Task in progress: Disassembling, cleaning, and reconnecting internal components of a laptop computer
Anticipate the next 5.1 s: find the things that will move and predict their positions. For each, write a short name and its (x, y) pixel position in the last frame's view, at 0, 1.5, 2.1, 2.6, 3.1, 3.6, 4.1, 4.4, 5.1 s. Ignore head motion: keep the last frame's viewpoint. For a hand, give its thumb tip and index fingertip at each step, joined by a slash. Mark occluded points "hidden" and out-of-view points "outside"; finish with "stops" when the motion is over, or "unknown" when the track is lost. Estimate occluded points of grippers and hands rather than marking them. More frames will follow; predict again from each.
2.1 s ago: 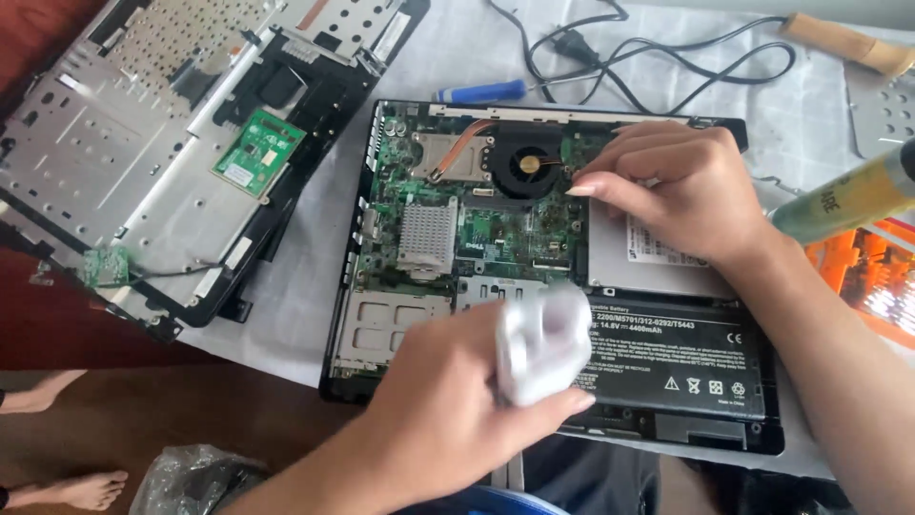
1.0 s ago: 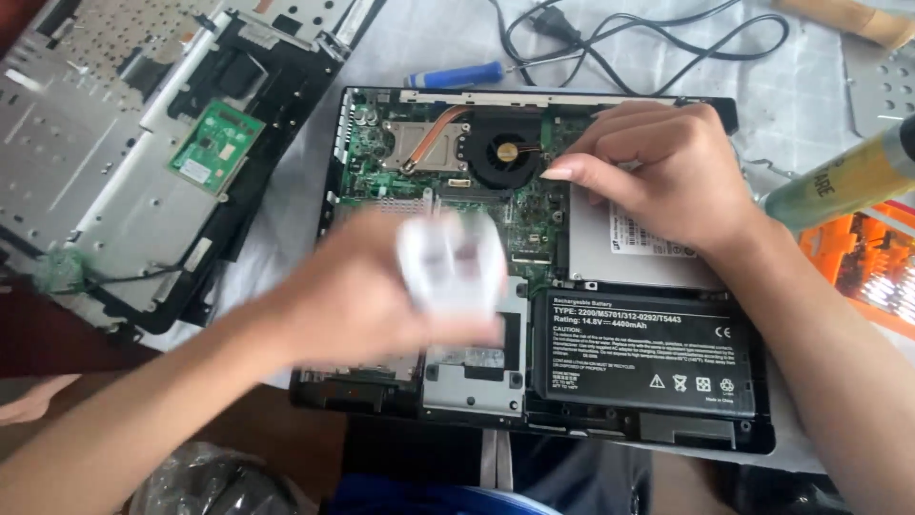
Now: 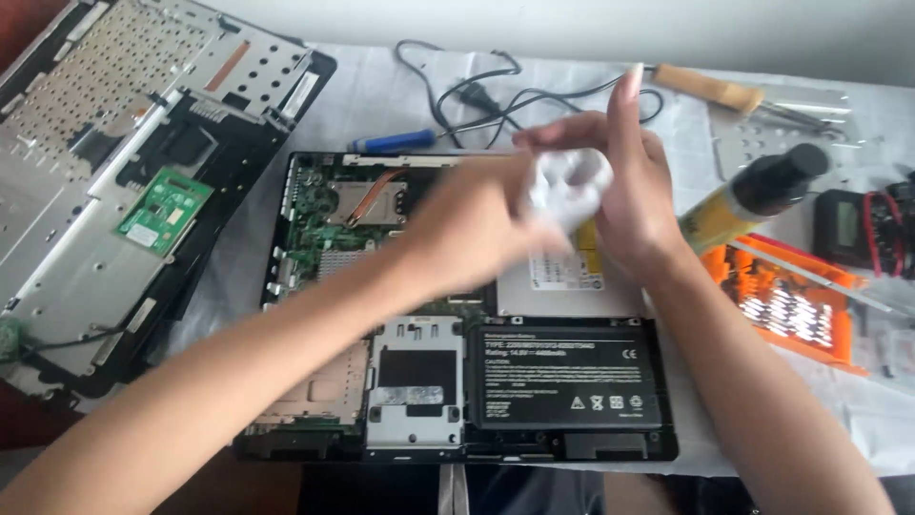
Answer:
white cleaning brush: (566, 189) (712, 145) (725, 162) (695, 166) stops
yellow-green spray bottle with black cap: (746, 200) (772, 213) (841, 184) (827, 183) (843, 181) (816, 187) stops
laptop top case with keyboard: (107, 179) (107, 179) (107, 179) (107, 179) (107, 179) (107, 179) (107, 179) (107, 179) (90, 199)
left hand: (564, 223)/(562, 205) (709, 169)/(676, 145) (695, 206)/(674, 144) (413, 275)/(420, 222) (323, 270)/(317, 240) (256, 277)/(250, 253) (69, 331)/(50, 315) (29, 358)/outside (76, 323)/(43, 302)
right hand: (644, 87)/(540, 142) (721, 229)/(758, 167) (796, 175)/(851, 146) (790, 168)/(866, 140) (786, 184)/(898, 143) (544, 281)/(540, 246) (389, 262)/(415, 255) (333, 108)/(357, 108) (346, 103)/(332, 120)

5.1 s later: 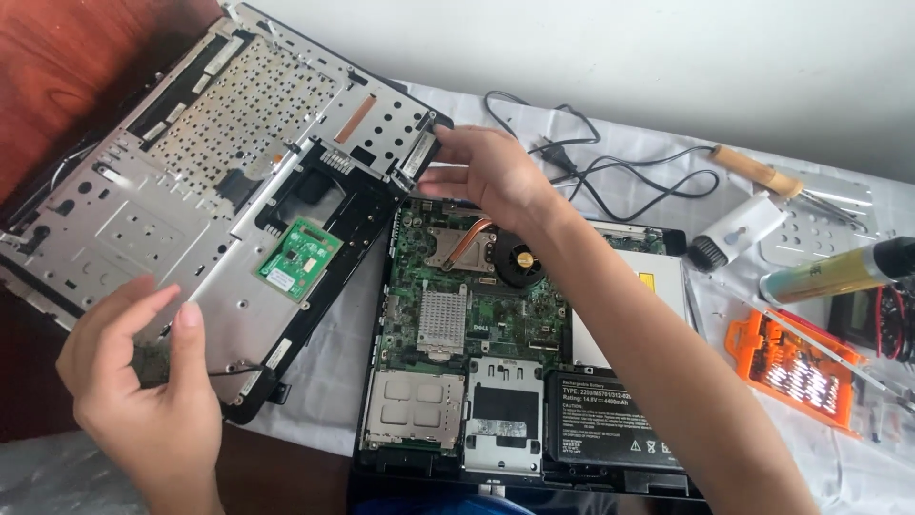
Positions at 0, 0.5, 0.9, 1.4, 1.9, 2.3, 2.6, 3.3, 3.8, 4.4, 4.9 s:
laptop top case with keyboard: (229, 207) (238, 226) (275, 232) (513, 273) (559, 315) (556, 321) (557, 336) (546, 330) stops
green touchpad circuit board: (299, 259) (299, 259) (299, 259) (299, 259) (299, 259) (299, 259) (299, 259) (299, 259) (500, 402) (497, 421) (512, 433)
left hand: (198, 316)/(175, 296) (159, 334)/(104, 307) (129, 346)/(39, 320) (364, 321)/(257, 262) (462, 349)/(420, 261) (465, 364)/(450, 306) (471, 393)/(455, 327) (447, 371)/(437, 319) (518, 468)/(524, 402) (522, 461)/(535, 408) (534, 454)/(546, 423)
right hand: (444, 132)/(425, 142) (469, 161)/(455, 153) (532, 204)/(507, 191) (722, 343)/(702, 303) (731, 436)/(732, 399) (736, 461)/(739, 435) (762, 477)/(765, 460) (738, 491)/(735, 475) (627, 306)/(618, 298) (613, 268)/(608, 262) (621, 269)/(616, 261)

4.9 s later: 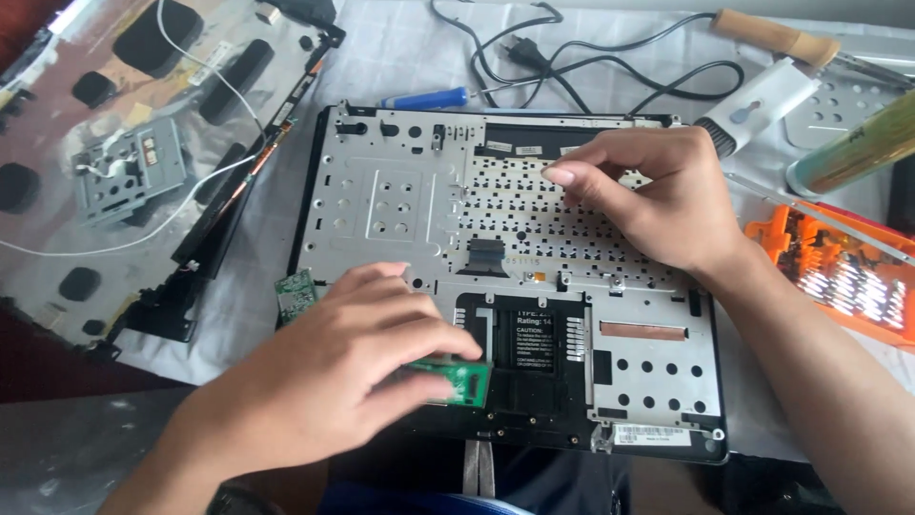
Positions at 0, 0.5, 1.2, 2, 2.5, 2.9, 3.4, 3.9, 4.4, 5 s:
green touchpad circuit board: (449, 382) (532, 324) (509, 326) (496, 327) (510, 337) (520, 341) (495, 333) (485, 329) (478, 330) (460, 349)
left hand: (449, 396)/(463, 359) (518, 307)/(533, 299) (504, 314)/(518, 314) (497, 313)/(502, 308) (505, 323)/(507, 320) (512, 340)/(521, 310) (442, 323)/(457, 257) (461, 328)/(448, 202) (460, 329)/(442, 199) (339, 274)/(335, 212)
right hand: (561, 179)/(556, 172) (556, 169)/(554, 170) (552, 163)/(552, 162) (521, 295)/(506, 244) (534, 321)/(491, 252) (536, 314)/(493, 252) (533, 309)/(490, 246) (527, 315)/(485, 246) (521, 317)/(477, 245) (524, 292)/(492, 238)

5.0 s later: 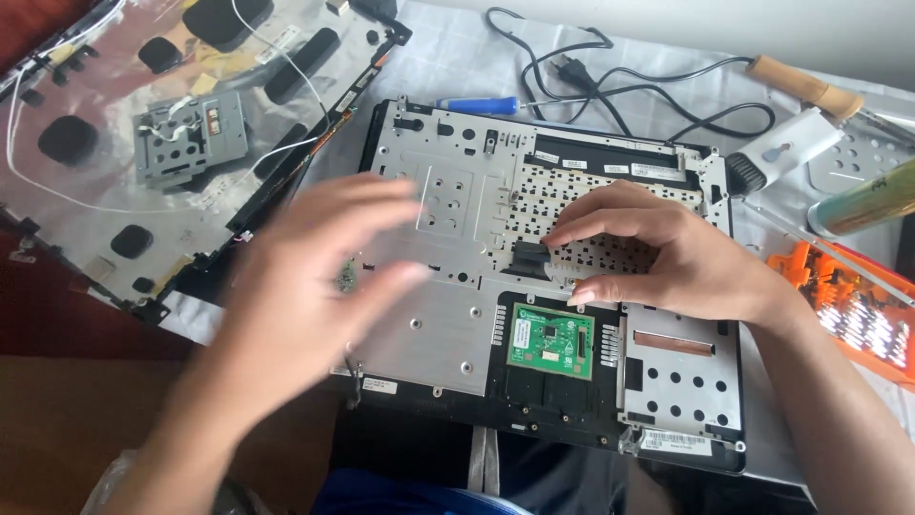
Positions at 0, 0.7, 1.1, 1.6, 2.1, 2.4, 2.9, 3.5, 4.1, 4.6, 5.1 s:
laptop top case with keyboard: (536, 280) (536, 280) (540, 288) (557, 285) (245, 127) (223, 141) (195, 139) stops
small green circuit board with black cable: (347, 275) (336, 276) (343, 285) (279, 300) outside outside (540, 92) (552, 148) (552, 105) (579, 205) (576, 212)
left hand: (417, 273)/(420, 213) (352, 313)/(333, 238) (359, 313)/(340, 250) (287, 326)/(280, 264) (1, 248)/outside outside (550, 109)/(565, 55) (566, 143)/(578, 120) (559, 119)/(570, 83) (577, 209)/(585, 176) (579, 220)/(586, 186)
right hand: (579, 308)/(551, 253) (611, 252)/(604, 211) (754, 315)/(756, 267) (842, 306)/(850, 216) (402, 18)/outside (357, 25)/outside (549, 86)/(517, 75) (580, 213)/(558, 195) (675, 154)/(630, 127) (630, 196)/(622, 146) (609, 227)/(596, 170)

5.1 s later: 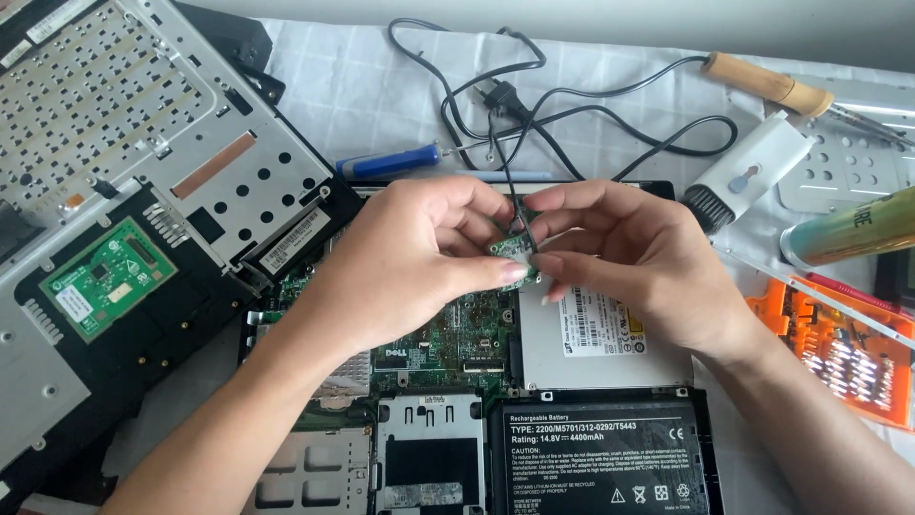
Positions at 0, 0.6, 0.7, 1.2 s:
small green circuit board with black cable: (513, 259) (496, 298) (494, 309) (504, 274)
left hand: (514, 276)/(519, 230) (494, 296)/(502, 258) (490, 301)/(496, 270) (506, 270)/(509, 240)
right hand: (553, 271)/(531, 204) (538, 309)/(511, 218) (538, 314)/(510, 208) (794, 260)/(793, 248)

